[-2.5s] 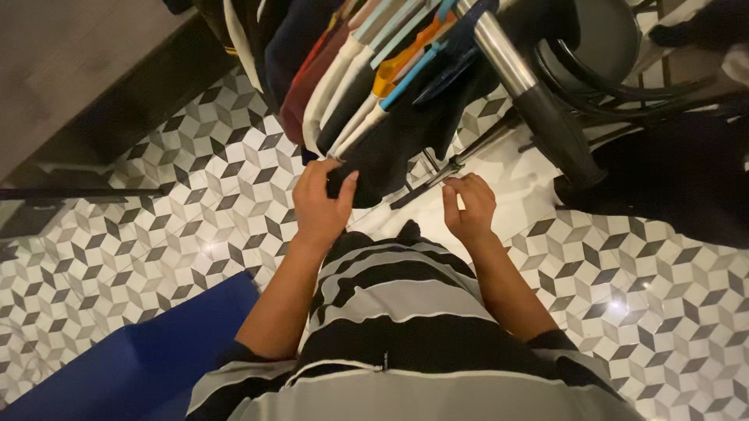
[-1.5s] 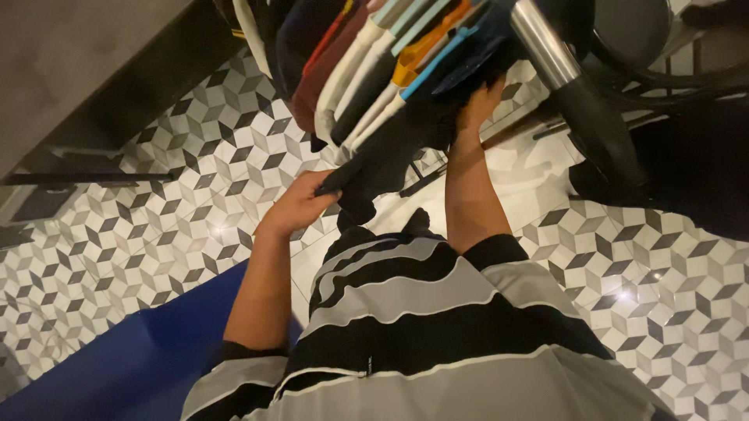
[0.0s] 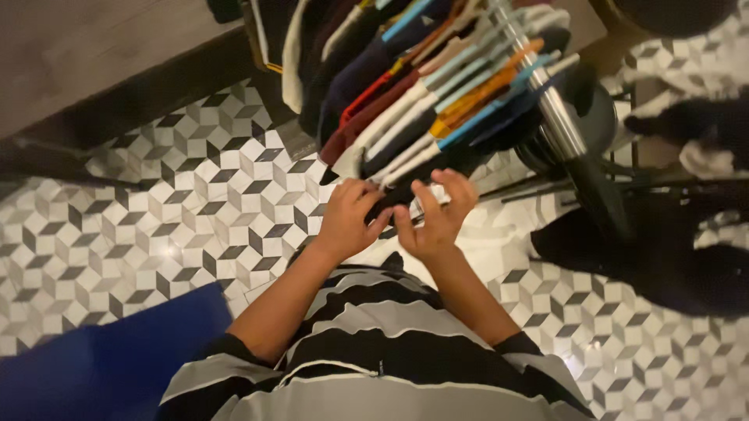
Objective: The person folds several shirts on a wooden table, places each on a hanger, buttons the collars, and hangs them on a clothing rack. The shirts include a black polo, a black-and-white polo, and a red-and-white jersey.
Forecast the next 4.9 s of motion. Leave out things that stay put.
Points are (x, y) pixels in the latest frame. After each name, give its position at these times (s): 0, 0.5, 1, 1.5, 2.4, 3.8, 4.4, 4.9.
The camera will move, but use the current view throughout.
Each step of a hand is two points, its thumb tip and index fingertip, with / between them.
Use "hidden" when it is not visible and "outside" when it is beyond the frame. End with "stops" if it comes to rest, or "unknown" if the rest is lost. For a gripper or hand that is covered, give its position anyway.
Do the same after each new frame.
dark shirt on a hanger: (451, 164) (369, 168) hidden hidden hidden hidden hidden hidden
left hand: (386, 214)/(382, 197) (262, 209)/(265, 203) (126, 200)/(130, 188) (78, 163)/(80, 166) (61, 24)/(60, 21) outside outside outside
right hand: (397, 205)/(417, 184) (247, 200)/(245, 181) (80, 211)/(62, 191) (48, 151)/(47, 155) outside outside outside outside

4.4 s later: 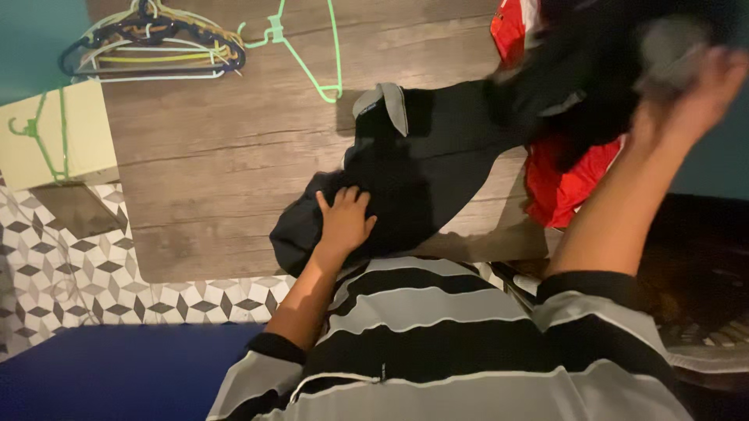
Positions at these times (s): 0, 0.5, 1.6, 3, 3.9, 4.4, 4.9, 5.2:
black polo with grey collar: (404, 175) (404, 182) (398, 191) (393, 186) (399, 191) (392, 213) (391, 257) (360, 280)
red-and-white jersey: (562, 164) (562, 164) (590, 110) (512, 44) stops
grey garment: (671, 53) (573, 62) stops
black garment: (591, 70) (637, 66) (630, 139) (578, 138) stops
left hand: (372, 220)/(366, 192) (371, 198)/(359, 182) (372, 195)/(352, 175) (365, 192)/(353, 175) (370, 181)/(359, 175) (399, 223)/(388, 233) (372, 270)/(358, 264) (301, 292)/(288, 300)
right hand: (702, 62)/(708, 52) (486, 144)/(501, 120) (536, 69)/(551, 52) outside (508, 149)/(517, 131) (447, 181)/(455, 158) (406, 232)/(411, 213) (402, 246)/(407, 237)

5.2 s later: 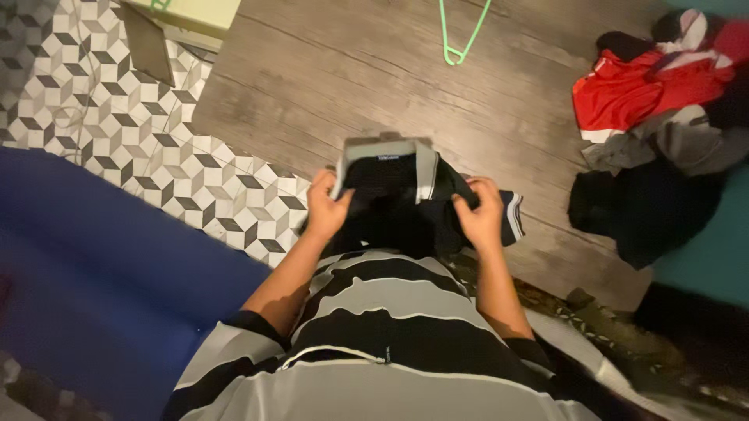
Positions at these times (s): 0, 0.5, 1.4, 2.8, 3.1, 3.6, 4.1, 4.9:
black polo with grey collar: (404, 210) (321, 217) (290, 235) (383, 110) (378, 120) (373, 120) (376, 122) (378, 148)
left hand: (351, 190)/(337, 189) (206, 219)/(206, 188) (141, 192)/(140, 173) (310, 21)/outside (297, 96)/(286, 68) (252, 39)/(246, 11) (238, 21)/(221, 12) (319, 30)/(316, 13)
right hand: (461, 197)/(471, 191) (390, 203)/(403, 209) (447, 283)/(465, 278) (479, 82)/(497, 64) (443, 158)/(463, 143) (432, 98)/(415, 71) (426, 44)/(431, 37) outside

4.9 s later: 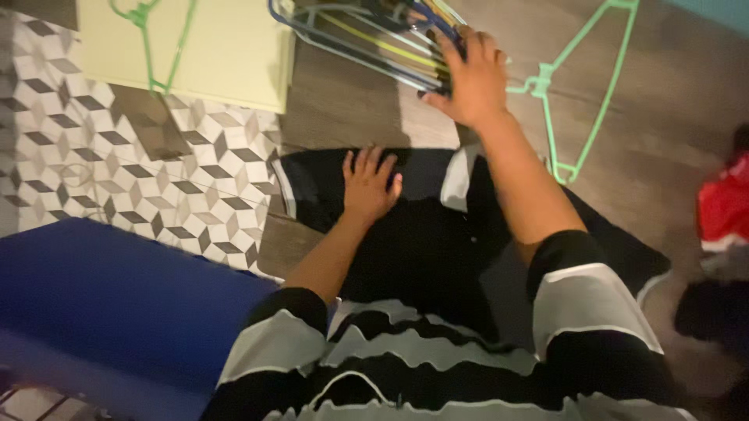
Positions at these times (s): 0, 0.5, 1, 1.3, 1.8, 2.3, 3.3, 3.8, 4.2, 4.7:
black polo with grey collar: (451, 246) (451, 246) (451, 246) (460, 239) (457, 243) (460, 246) (458, 245) (467, 256) (468, 258) (467, 247)
dark blue plastic hanger: (374, 29) (413, 35) (616, 191) (607, 209) (497, 187) (491, 173) (480, 175) (497, 202) (509, 202) (502, 172)
left hand: (398, 175)/(392, 155) (399, 178)/(392, 158) (437, 186)/(456, 173) (470, 190)/(480, 184) (495, 195)/(496, 171) (505, 158)/(492, 142) (494, 170)/(482, 161) (507, 211)/(504, 198) (541, 216)/(538, 201) (534, 162)/(528, 141)
right hand: (430, 98)/(445, 40) (444, 106)/(467, 30) (616, 266)/(678, 236) (616, 281)/(657, 249) (509, 250)/(523, 212) (523, 227)/(558, 209) (553, 233)/(562, 232) (600, 270)/(610, 262) (558, 265)/(573, 255) (572, 203)/(583, 197)

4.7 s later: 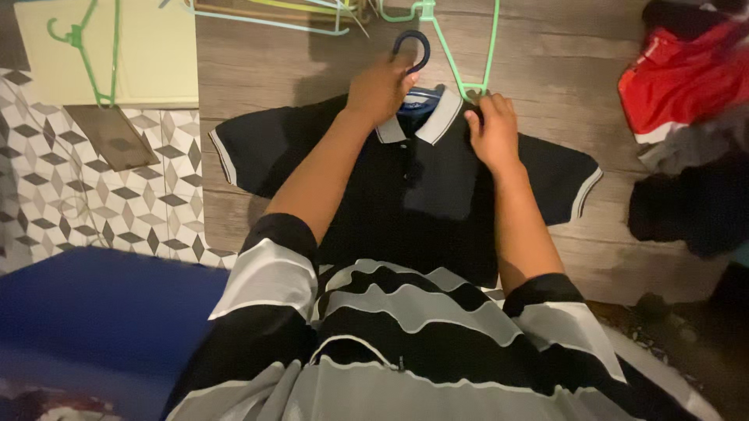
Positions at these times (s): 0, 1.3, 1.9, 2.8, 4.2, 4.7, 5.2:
black polo with grey collar: (410, 193) (394, 184) (397, 198) (403, 196) (403, 194) (404, 200) (409, 194)
left hand: (413, 75)/(407, 57) (385, 152)/(388, 141) (405, 174)/(398, 172) (408, 180)/(405, 179) (406, 177)/(405, 171) (404, 156)/(402, 154) (408, 146)/(402, 140)
right hand: (469, 114)/(477, 105) (413, 152)/(420, 135) (410, 178)/(424, 178) (418, 188)/(421, 189) (415, 181)/(419, 174) (418, 162)/(425, 155) (414, 157)/(421, 147)

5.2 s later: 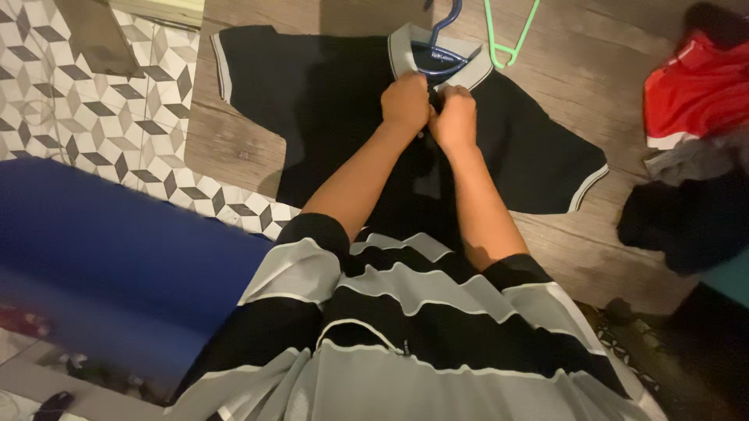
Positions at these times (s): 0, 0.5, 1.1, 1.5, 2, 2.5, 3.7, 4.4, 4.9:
black polo with grey collar: (415, 146) (417, 150) (413, 150) (413, 151) (411, 149) (413, 149) (406, 161) (400, 230) (367, 309)
dark blue plastic hanger: (434, 54) (434, 54) (434, 54) (434, 54) (434, 54) (434, 54) (430, 68) (446, 146) (426, 247)
left hand: (424, 96)/(420, 89) (420, 92)/(417, 92) (421, 92)/(420, 92) (420, 94)/(421, 95) (422, 96)/(420, 100) (427, 94)/(425, 96) (339, 73)/(334, 50) (282, 156)/(275, 140) (252, 249)/(233, 239)
right hand: (430, 107)/(439, 98) (430, 106)/(441, 94) (433, 107)/(436, 101) (431, 104)/(431, 100) (430, 105)/(427, 104) (428, 101)/(431, 105) (496, 113)/(501, 91) (532, 193)/(534, 184) (507, 314)/(507, 305)

